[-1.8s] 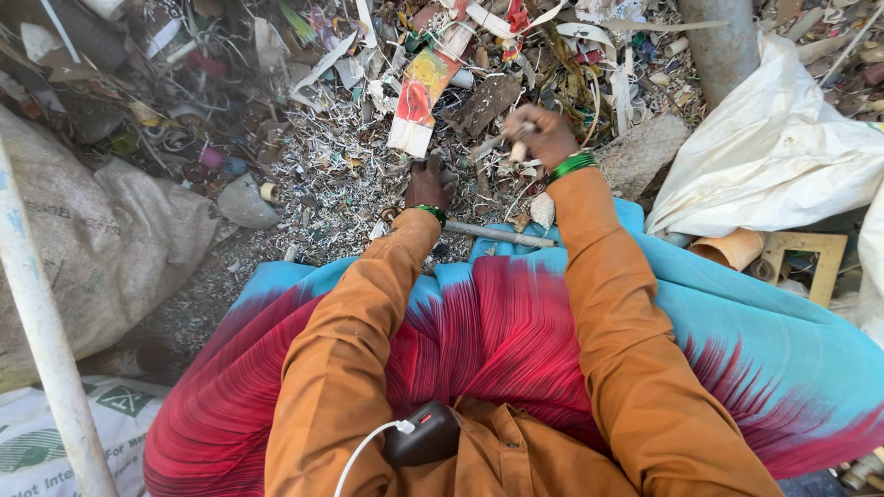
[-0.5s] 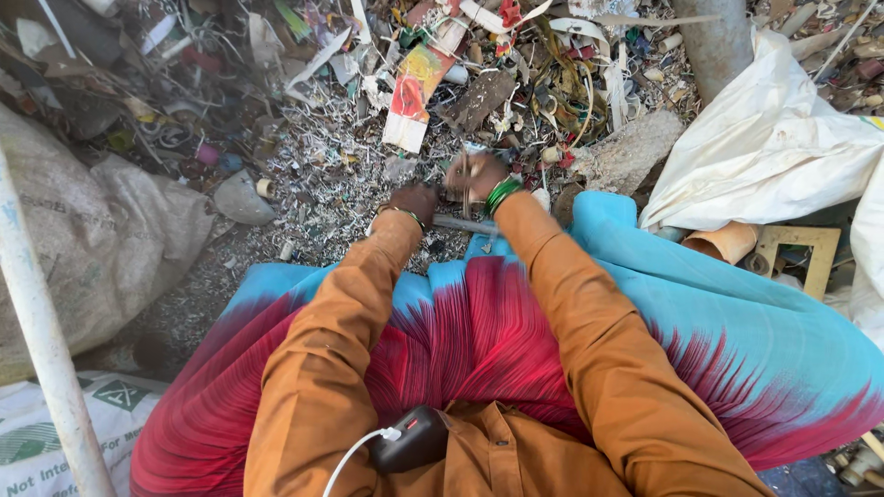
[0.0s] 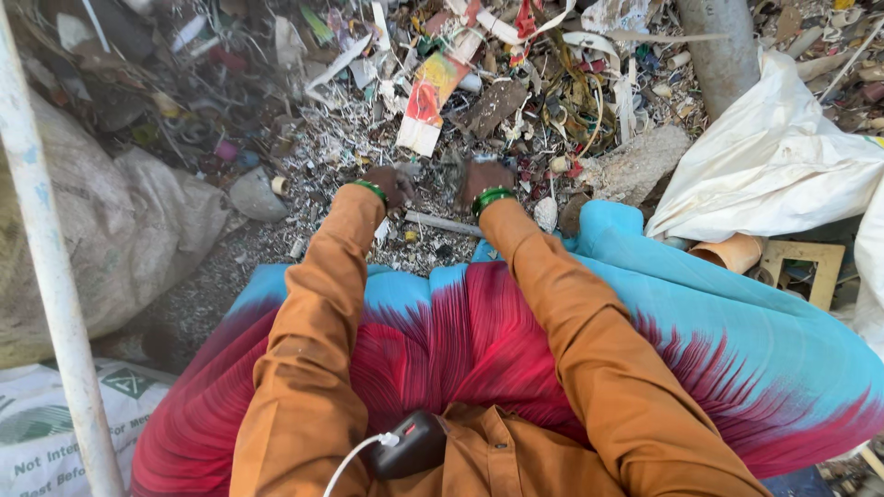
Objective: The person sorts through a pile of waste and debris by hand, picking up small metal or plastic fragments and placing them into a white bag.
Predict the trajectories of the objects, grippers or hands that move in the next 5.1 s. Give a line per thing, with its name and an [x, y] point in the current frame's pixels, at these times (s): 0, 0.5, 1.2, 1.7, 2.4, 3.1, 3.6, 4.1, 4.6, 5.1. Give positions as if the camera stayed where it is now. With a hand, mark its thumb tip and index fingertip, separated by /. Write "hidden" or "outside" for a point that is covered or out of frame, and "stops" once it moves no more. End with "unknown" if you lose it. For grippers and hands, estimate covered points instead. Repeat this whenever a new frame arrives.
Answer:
wide orange pipe piece: [728, 254] [728, 254] [728, 254] [728, 254] [728, 254] [728, 254] [728, 254] [728, 254] [722, 227] [776, 205]
flat grey plastic shard: [256, 196] [256, 196] [256, 196] [256, 196] [245, 190] [350, 63] [800, 240] [771, 236] [746, 234] [725, 232]
bunch of thin pipe scraps and fittings: [477, 160] [513, 155] [488, 181] [400, 169] [433, 175] [521, 85] [778, 268] hidden hidden hidden
beige rectangular plastic frame: [801, 273] [801, 273] [801, 273] [801, 273] [801, 273] [801, 273] [783, 251] [770, 236] [756, 245] [756, 245]
left hand: [397, 199]/[408, 198] [391, 184]/[391, 185] [414, 162]/[419, 162] [339, 175]/[341, 163] [255, 188]/[238, 189] [353, 84]/[330, 74] [799, 266]/[752, 234] [726, 140]/[732, 92] [279, 151]/[272, 126] [317, 192]/[300, 160]
right hand: [464, 188]/[471, 166] [508, 166]/[497, 148] [475, 195]/[482, 186] [406, 189]/[399, 172] [421, 186]/[424, 171] [493, 113]/[505, 85] [768, 259]/[784, 250] [753, 246]/[781, 229] [671, 242]/[720, 227] [549, 238]/[550, 238]

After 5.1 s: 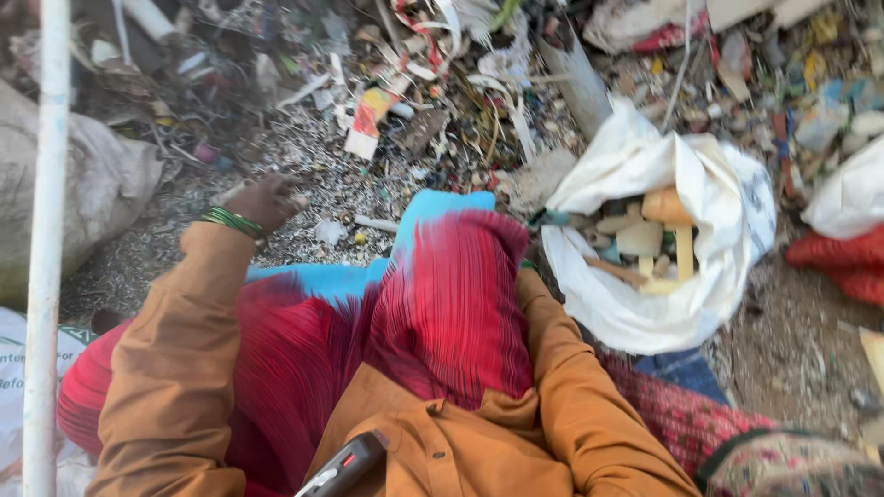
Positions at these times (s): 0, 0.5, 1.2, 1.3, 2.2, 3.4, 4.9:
short grey pipe: [380, 225] [380, 225] [380, 225] [380, 225] [314, 163] [228, 269] [228, 269]
left hand: [305, 204]/[293, 182] [316, 216]/[307, 195] [305, 223]/[296, 206] [304, 222]/[296, 206] [313, 199]/[310, 188] [298, 224]/[296, 207] [313, 181]/[305, 181]
right hand: [506, 264]/[508, 265] [495, 249]/[500, 248] [485, 98]/[488, 80] [448, 124]/[449, 109] [353, 189]/[340, 166] [385, 145]/[390, 132] [321, 157]/[320, 146]

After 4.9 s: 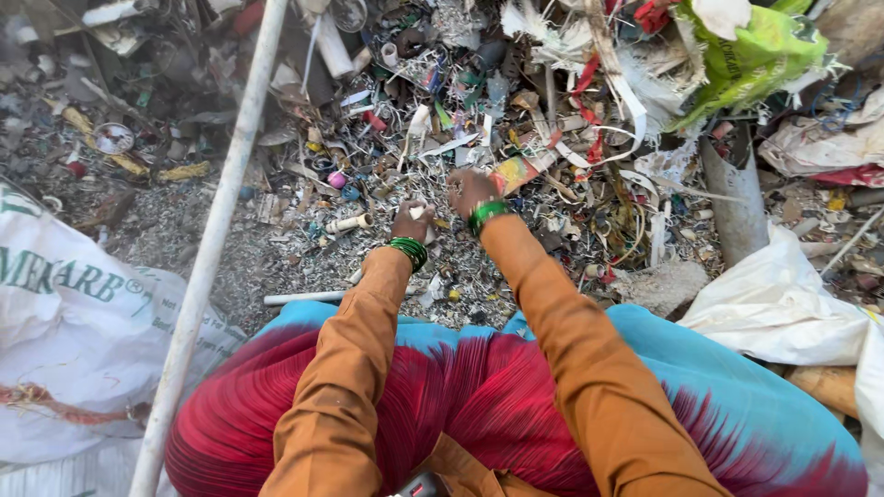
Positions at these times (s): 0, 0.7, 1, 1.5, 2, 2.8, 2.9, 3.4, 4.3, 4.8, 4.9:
white woven collection sack: [801, 324] [801, 324] [801, 324] [801, 324] [801, 324] [801, 324] [801, 324] [801, 324] [801, 324] [829, 312] [804, 307]
red, yellow and white carton strip: [514, 174] [546, 222] [524, 186] [519, 196] [529, 190] stops
handful of grey and white plastic fragments: [417, 213] hidden hidden hidden [444, 211] [491, 173] [516, 175] [820, 299] [745, 373] hidden hidden
left hand: [430, 211]/[421, 207] [405, 215]/[413, 195] [379, 203]/[378, 198] [395, 196]/[403, 183] [439, 209]/[444, 194] [502, 165]/[489, 165] [517, 149]/[521, 155] [874, 348]/[878, 278] [556, 249]/[558, 220] [440, 214]/[432, 197] [448, 219]/[440, 201]
right hand: [451, 194]/[453, 181] [588, 130]/[595, 132] [488, 181]/[486, 168] [523, 193]/[527, 189] [499, 169]/[506, 162] [507, 187]/[507, 183] [521, 180]/[527, 174] [849, 343]/[858, 310] [673, 355]/[687, 340] [712, 232]/[716, 220] [677, 236]/[687, 221]

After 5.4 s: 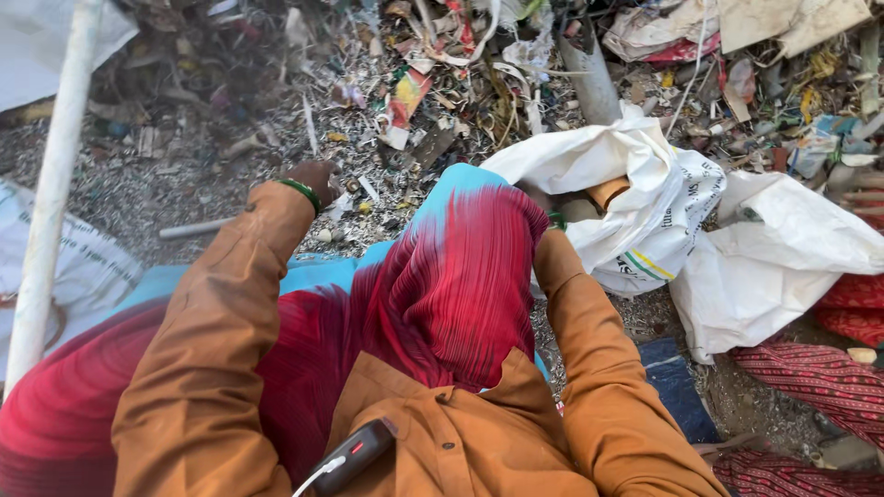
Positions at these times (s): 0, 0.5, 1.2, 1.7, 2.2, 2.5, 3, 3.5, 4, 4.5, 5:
white woven collection sack: [615, 200] [613, 187] [576, 180] [535, 175] stops
cream pipe fitting: [243, 145] [243, 145] [243, 145] [243, 145] [208, 165] [187, 178] [150, 199] hidden hidden hidden [139, 175]
handful of grey-brown pipe bits: hidden hidden hidden hidden hidden hidden [335, 211] [292, 224] [283, 227] [321, 210] [323, 191]
left hand: [337, 191]/[337, 170] [478, 205]/[488, 184] [396, 312]/[398, 285] [337, 258]/[335, 251] [245, 212]/[225, 183] [246, 228]/[232, 208] [152, 217]/[138, 207] [254, 247]/[246, 244] [239, 237]/[232, 234] [241, 208]/[230, 201] [188, 195]/[175, 194]
right hand: [513, 198]/[520, 182] [535, 175]/[541, 157] [555, 173]/[545, 170] [365, 233]/[352, 221] [352, 219]/[348, 216] [279, 199]/[282, 188] [336, 191]/[332, 197] [287, 220]/[290, 219] [290, 238]/[281, 227] [308, 217]/[319, 216] [318, 189]/[320, 189]

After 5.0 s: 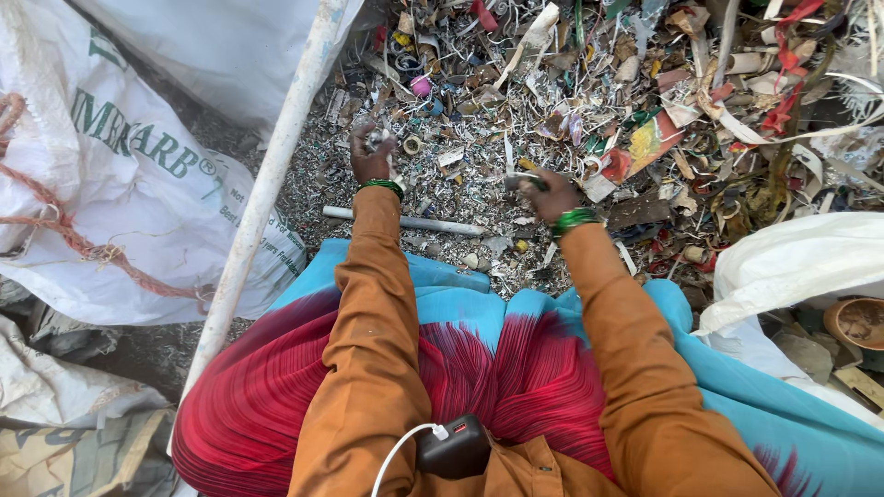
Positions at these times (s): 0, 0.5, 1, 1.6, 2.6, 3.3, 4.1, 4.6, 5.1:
cream pipe fitting: [378, 142] [446, 187] hidden hidden hidden hidden hidden hidden hidden
handful of grey-brown pipe bits: [524, 184] [553, 173] [576, 168] [531, 183] [539, 178] [543, 175] [606, 221] [677, 236] [795, 312]
left hand: [391, 137]/[379, 131] [452, 147]/[455, 137] [440, 138]/[422, 127] [448, 152]/[448, 142] [446, 162]/[446, 159] [516, 163]/[507, 168] [598, 244]/[590, 215] [670, 216]/[663, 189] [841, 272]/[838, 289]
right hand: [521, 182]/[520, 178] [535, 172]/[550, 152] [574, 164]/[568, 150] [524, 201]/[536, 173] [526, 177]/[539, 183] [551, 183]/[554, 191] [603, 231]/[623, 201] [730, 241]/[708, 227] [842, 312]/[825, 312]

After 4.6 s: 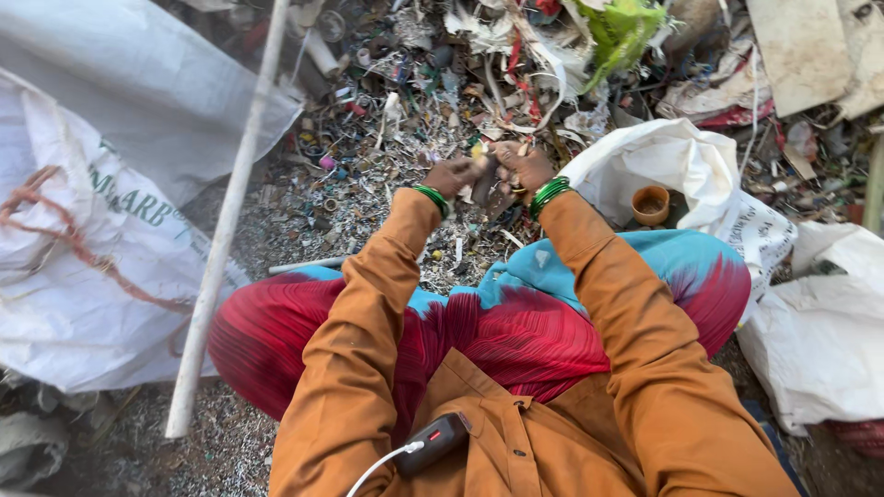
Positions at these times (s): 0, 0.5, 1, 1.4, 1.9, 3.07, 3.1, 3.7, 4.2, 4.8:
short grey pipe: [318, 265] [318, 265] [318, 265] [318, 265] [355, 254] [398, 231] [402, 227] [380, 223] [357, 258] [373, 241]
white woven collection sack: [670, 193] [670, 193] [645, 192] [605, 177] stops
handful of grey-brown pipe bits: [489, 173] [580, 189] hidden hidden hidden hidden hidden hidden hidden hidden
left hand: [483, 168]/[477, 161] [579, 152]/[596, 170] [414, 162]/[414, 157] [335, 266]/[329, 256] [365, 252]/[369, 246] [346, 220]/[332, 199] [344, 219]/[328, 197] [354, 194]/[336, 173] [347, 195]/[327, 171] [347, 193]/[330, 171]
right hand: [500, 147]/[490, 149] [589, 167]/[591, 179] [544, 177]/[549, 160] [451, 201]/[458, 190] [429, 239]/[421, 224] [430, 240]/[427, 241] [435, 235]/[431, 236] [417, 238]/[406, 230] [375, 257]/[366, 258] [414, 243]/[413, 246]

